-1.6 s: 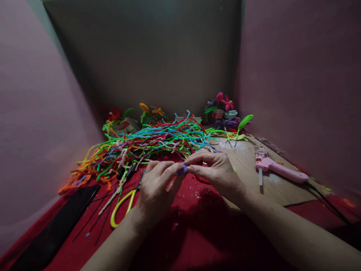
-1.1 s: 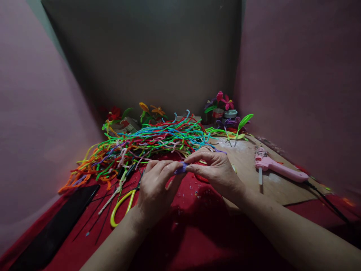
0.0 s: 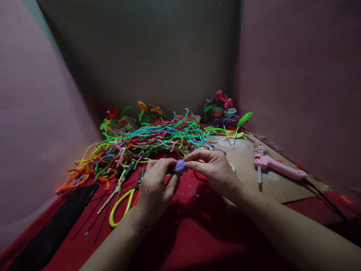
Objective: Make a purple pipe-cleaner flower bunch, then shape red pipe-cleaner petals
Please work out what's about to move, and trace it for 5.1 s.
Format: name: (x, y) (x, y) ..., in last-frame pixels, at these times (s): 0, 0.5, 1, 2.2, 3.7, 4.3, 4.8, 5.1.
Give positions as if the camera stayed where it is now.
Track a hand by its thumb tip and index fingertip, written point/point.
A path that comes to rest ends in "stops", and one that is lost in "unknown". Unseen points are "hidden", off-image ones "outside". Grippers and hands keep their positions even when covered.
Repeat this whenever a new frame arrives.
purple pipe-cleaner bud with green leaf: (179, 167) (180, 167) (178, 167) (179, 169) (180, 168) (178, 166) (163, 160) (154, 160)
left hand: (177, 173)/(179, 167) (176, 173)/(178, 167) (176, 172)/(177, 167) (179, 173)/(180, 168) (179, 174)/(177, 168) (178, 171)/(175, 165) (167, 163)/(163, 154) (150, 152)/(153, 148)
right hand: (185, 164)/(184, 163) (188, 161)/(185, 162) (186, 165)/(183, 161) (186, 164)/(185, 164) (189, 162)/(186, 158) (195, 153)/(192, 149) (204, 141)/(204, 147) (191, 154)/(189, 164)

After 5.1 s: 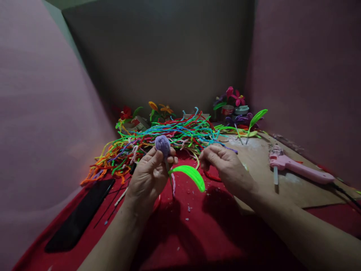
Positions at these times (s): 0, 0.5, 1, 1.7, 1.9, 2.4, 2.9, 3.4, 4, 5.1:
purple pipe-cleaner bud with green leaf: (166, 157) (163, 153) (185, 140) (179, 137) (179, 136) (187, 123) (185, 125) (186, 127) (172, 129) (173, 135)
open purple pipe-cleaner flower with green leaf: (242, 119) (242, 119) (242, 119) (242, 119) (242, 119) (242, 119) (242, 119) (242, 119) (242, 119) (238, 103)
left hand: (163, 149)/(165, 145) (152, 147)/(157, 139) (190, 163)/(191, 160) (192, 163)/(191, 169) (193, 162)/(190, 170) (200, 145)/(198, 152) (197, 147)/(197, 155) (196, 152)/(198, 160) (190, 152)/(188, 159) (194, 157)/(195, 156)
right hand: (203, 152)/(201, 162) (181, 190)/(180, 195) (188, 172)/(189, 179) (188, 176)/(187, 184) (189, 175)/(189, 182) (196, 166)/(193, 171) (194, 163)/(193, 172) (194, 167)/(194, 177) (214, 154)/(200, 151) (235, 118)/(238, 122)

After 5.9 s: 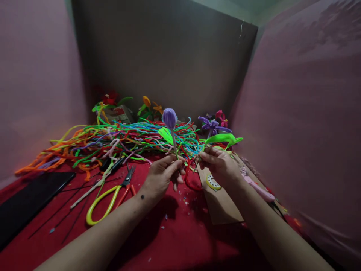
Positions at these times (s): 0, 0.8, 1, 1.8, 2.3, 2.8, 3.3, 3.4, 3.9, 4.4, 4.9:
purple pipe-cleaner bud with green leaf: (171, 132) (184, 139) (184, 140) (187, 146) (189, 147) (190, 147) (198, 146) (197, 144) (186, 135) (185, 132) (180, 130)
open purple pipe-cleaner flower with green leaf: (211, 131) (202, 142) (202, 143) (203, 148) (205, 152) (204, 154) (207, 155) (206, 152) (198, 145) (194, 139) (187, 136)
open lilac pipe-cleaner flower with green leaf: (223, 138) (223, 138) (223, 138) (223, 138) (223, 138) (223, 138) (223, 138) (223, 138) (230, 138) (233, 137) (261, 142)
left hand: (184, 162)/(185, 163) (190, 170)/(189, 178) (191, 171)/(189, 179) (190, 176)/(188, 186) (190, 175)/(189, 186) (188, 175)/(188, 186) (194, 178)/(194, 185) (193, 177)/(192, 185) (187, 169)/(182, 177) (185, 166)/(178, 176) (186, 166)/(179, 176)
right hand: (201, 155)/(204, 159) (189, 168)/(192, 170) (190, 169)/(193, 171) (190, 174)/(192, 175) (191, 170)/(188, 172) (190, 172)/(189, 179) (192, 168)/(183, 175) (191, 169)/(183, 176) (220, 146)/(223, 147) (225, 141)/(228, 142) (224, 166)/(222, 165)

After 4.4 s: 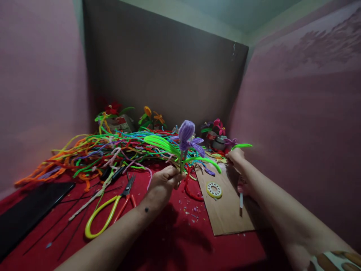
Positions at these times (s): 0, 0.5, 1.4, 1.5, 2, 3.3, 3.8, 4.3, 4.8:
purple pipe-cleaner bud with green leaf: (184, 142) (180, 140) (188, 142) (189, 143) (187, 141) (196, 150) (201, 153) (196, 159) (194, 157)
open purple pipe-cleaner flower with green leaf: (193, 148) (187, 145) (196, 146) (197, 146) (196, 145) (191, 148) (189, 150) (188, 152) (186, 152)
open lilac pipe-cleaner flower with green leaf: (231, 145) (255, 151) (212, 159) (213, 159) (214, 163) (218, 162) (217, 162) stops
left hand: (185, 175)/(178, 185) (186, 175)/(179, 185) (191, 180)/(185, 189) (191, 180)/(186, 188) (191, 180)/(186, 187) (195, 184)/(191, 190) (192, 185)/(193, 191) (201, 191)/(197, 197) (197, 189)/(194, 199)
right hand: (224, 149)/(226, 150) (223, 175)/(221, 174) (191, 183)/(194, 191) (192, 182)/(193, 190) (193, 183)/(195, 193) (194, 179)/(196, 188) unknown

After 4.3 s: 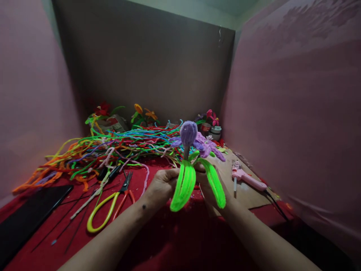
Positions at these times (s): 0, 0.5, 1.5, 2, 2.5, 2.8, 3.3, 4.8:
purple pipe-cleaner bud with green leaf: (187, 149) (185, 148) (190, 146) (188, 147) (189, 145) (170, 133) (164, 131) (161, 136)
open purple pipe-cleaner flower with green leaf: (178, 143) (176, 143) (181, 141) (180, 142) (181, 142) (176, 135) (170, 135) (171, 137)
open lilac pipe-cleaner flower with green leaf: (206, 151) (204, 149) (206, 149) (204, 149) (204, 149) (186, 137) (180, 135) (180, 138)
yellow tape roll with white perforated core: hidden hidden hidden hidden hidden hidden (209, 178) (181, 172)
left hand: (193, 179)/(190, 185) (190, 178)/(188, 187) (189, 176)/(188, 187) (187, 173)/(189, 181) (188, 172)/(187, 183) (180, 165)/(177, 176) (174, 162)/(178, 169) (172, 163)/(175, 165)
right hand: (187, 166)/(185, 171) (186, 171)/(191, 176) (183, 171)/(180, 168) (186, 167)/(181, 171) unknown

